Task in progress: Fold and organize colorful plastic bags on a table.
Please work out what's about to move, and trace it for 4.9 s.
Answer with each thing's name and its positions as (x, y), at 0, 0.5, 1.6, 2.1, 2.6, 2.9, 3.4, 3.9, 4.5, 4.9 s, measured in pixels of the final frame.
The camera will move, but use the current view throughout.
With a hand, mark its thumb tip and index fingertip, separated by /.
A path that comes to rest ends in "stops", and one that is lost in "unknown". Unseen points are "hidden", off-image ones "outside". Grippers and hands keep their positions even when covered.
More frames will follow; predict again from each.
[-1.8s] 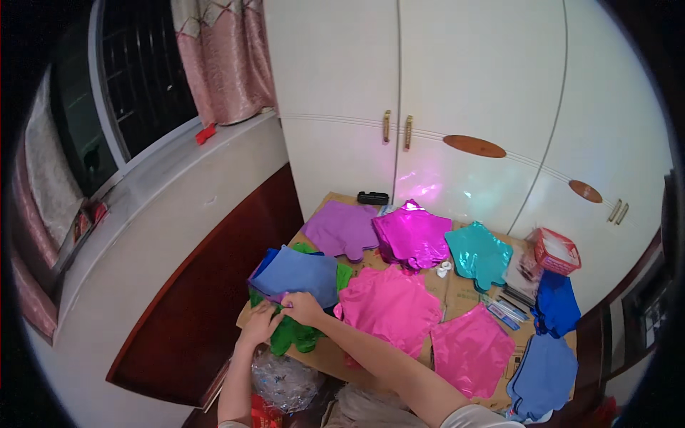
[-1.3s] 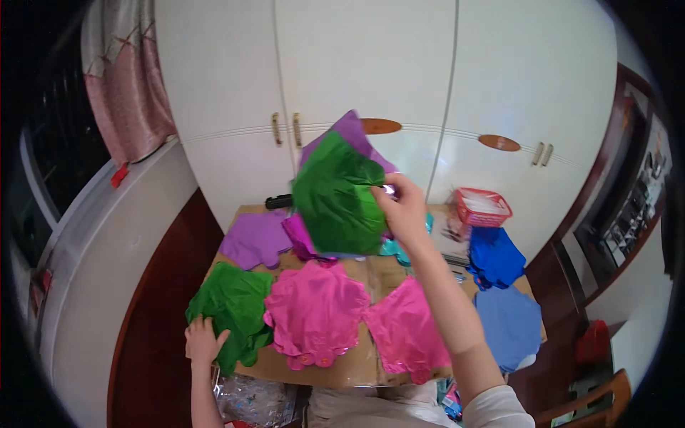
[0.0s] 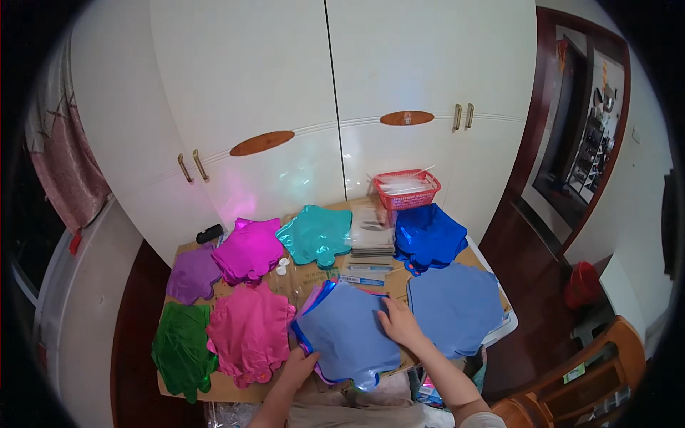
stack of multicolored foil balloons with blue top: (346, 335) (342, 341) (336, 356) (346, 357) (343, 359) (342, 356) (341, 353) (350, 345) stops
left hand: (319, 353)/(318, 343) (325, 405)/(329, 404) (350, 393)/(364, 392) (349, 387)/(373, 385) (352, 390)/(371, 394) (352, 387)/(374, 392) (351, 384)/(371, 391) (362, 390)/(374, 394) (364, 388)/(374, 391) (329, 363)/(336, 365)
right hand: (379, 314)/(386, 297) (367, 324)/(373, 297) (312, 304)/(315, 303) (324, 292)/(324, 292) (322, 299)/(332, 298) (322, 297)/(328, 297) (321, 298)/(330, 297) (341, 292)/(347, 290) (341, 344)/(336, 329) (341, 344)/(337, 328)

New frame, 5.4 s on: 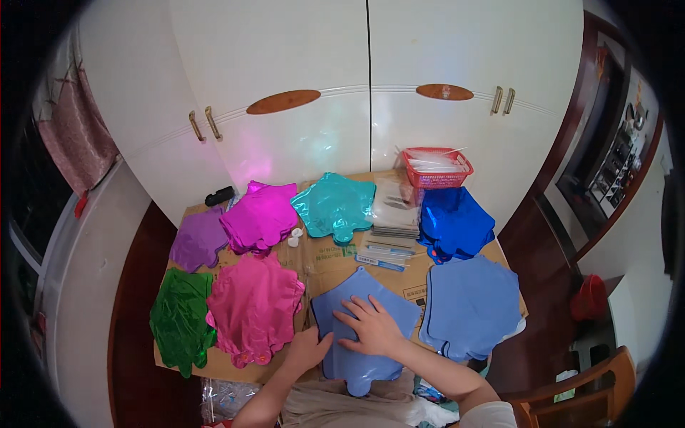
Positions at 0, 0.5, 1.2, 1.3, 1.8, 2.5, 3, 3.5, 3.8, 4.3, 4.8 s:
left hand: (332, 336)/(319, 333) (350, 341)/(343, 336) (347, 350)/(347, 307) (349, 351)/(348, 308) unknown
right hand: (343, 339)/(340, 312) (355, 319)/(360, 313) (361, 315)/(365, 311) (362, 315)/(366, 311) (354, 349)/(356, 325) (352, 365)/(355, 325) (384, 309)/(396, 289) (388, 312)/(395, 295) (387, 299)/(402, 279) (386, 301)/(403, 296) (366, 346)/(379, 317)

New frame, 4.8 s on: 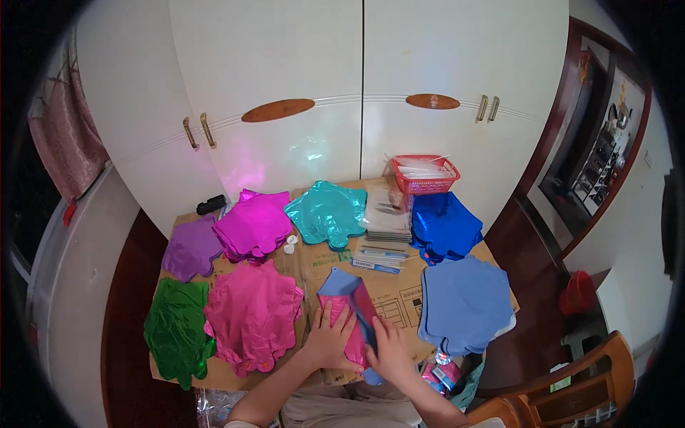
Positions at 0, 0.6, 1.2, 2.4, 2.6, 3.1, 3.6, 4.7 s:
left hand: (359, 368)/(352, 316) (338, 308)/(333, 307) (332, 313)/(325, 311) (366, 316)/(356, 282) (359, 312)/(355, 282) (348, 294)/(342, 269) (339, 308)/(327, 299) (339, 325)/(327, 318)
right hand: (367, 347)/(377, 318) (364, 348)/(364, 327) (363, 352)/(361, 330) (387, 375)/(381, 358) (371, 333)/(367, 320) (367, 345)/(363, 326) (367, 344)/(358, 327) (357, 339)/(352, 322)

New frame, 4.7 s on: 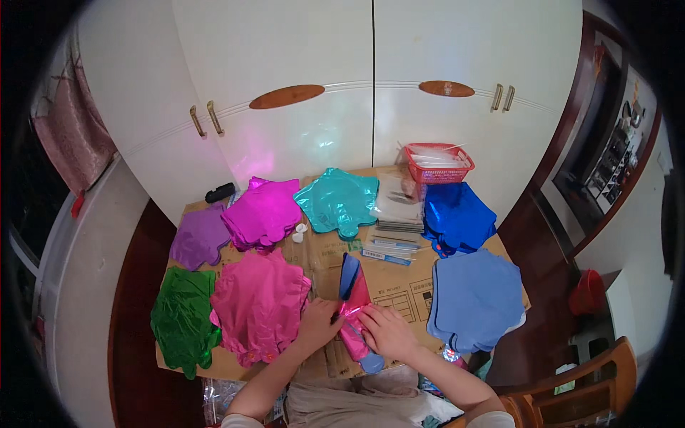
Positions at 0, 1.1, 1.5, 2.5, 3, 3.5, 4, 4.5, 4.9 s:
stack of multicolored foil balloons with blue top: (358, 318) (361, 332) (365, 333) (365, 337) (369, 345) (368, 358) (360, 341) (362, 337) (364, 331)
pink star foil balloon: (358, 322) (359, 330) (365, 330) (365, 337) (369, 345) (368, 358) (360, 344) (362, 340) (364, 333)
left hand: (346, 317)/(335, 309) (335, 323)/(343, 316) (333, 327)/(341, 319) (344, 365)/(351, 346) (352, 376)/(352, 365) (347, 373)/(344, 364) (339, 345)/(338, 339) (340, 338)/(338, 335) (345, 328)/(342, 326)
right hand: (365, 332)/(360, 315) (366, 334)/(367, 323) (372, 336)/(372, 310) (382, 332)/(364, 318) (389, 360)/(370, 327) (392, 359)/(381, 348) (378, 339)/(374, 337) (379, 322)/(378, 317) (376, 309)/(374, 307)

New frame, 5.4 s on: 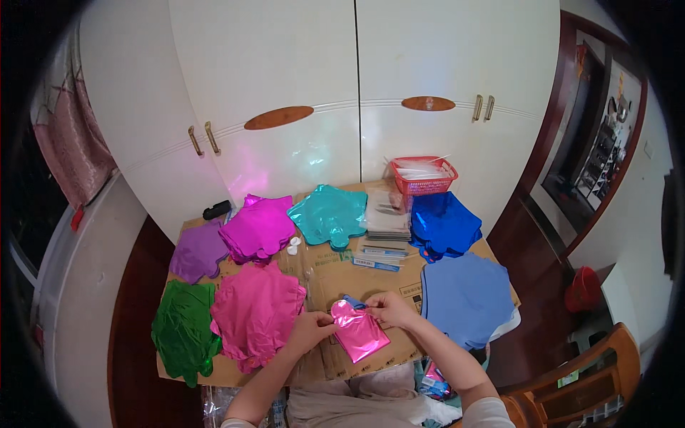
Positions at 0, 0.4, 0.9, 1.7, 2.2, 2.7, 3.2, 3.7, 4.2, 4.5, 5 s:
stack of multicolored foil balloons with blue top: (360, 331) (362, 332) (359, 348) (357, 346) (355, 349) (354, 350) (363, 361) (361, 346) (360, 336) (364, 335) (362, 331)
pink star foil balloon: (360, 333) (363, 334) (359, 351) (357, 348) (355, 350) (354, 350) (363, 361) (361, 346) (360, 336) stops
left hand: (335, 326)/(331, 324) (337, 336)/(336, 332) (336, 342)/(337, 339) (336, 345)/(341, 334) (330, 350)/(337, 339) (330, 360)/(329, 342) (318, 357)/(315, 339) (336, 329)/(336, 323) (331, 322)/(333, 316) (347, 347)/(343, 336) (353, 356)/(350, 347)
right hand: (366, 311)/(365, 312) (374, 309)/(366, 306) (369, 336)/(363, 324) (368, 344)/(367, 330) (355, 356)/(359, 333) (356, 372)/(353, 340) (370, 370)/(366, 354) (364, 345)/(356, 341) (368, 343)/(365, 329) (367, 344)/(363, 329) (380, 317)/(381, 294)

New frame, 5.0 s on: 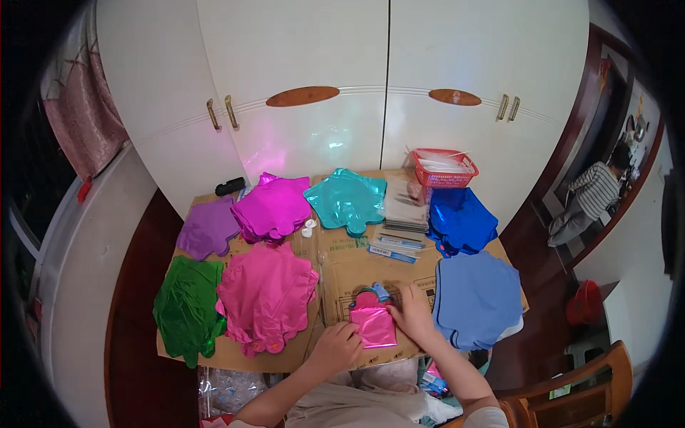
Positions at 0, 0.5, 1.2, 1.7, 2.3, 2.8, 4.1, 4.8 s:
left hand: (361, 346)/(359, 337) (354, 326)/(346, 311) (355, 316)/(347, 298) (356, 313)/(352, 298) (352, 317)/(355, 312) (354, 314)/(352, 302) (357, 345)/(344, 334) (356, 364)/(366, 354)
right hand: (392, 308)/(395, 285) (387, 311)/(392, 295) (384, 311)/(390, 290) (385, 308)/(384, 297) (386, 313)/(386, 304) (387, 332)/(381, 319) (380, 328)/(385, 315) (399, 352)/(383, 347)

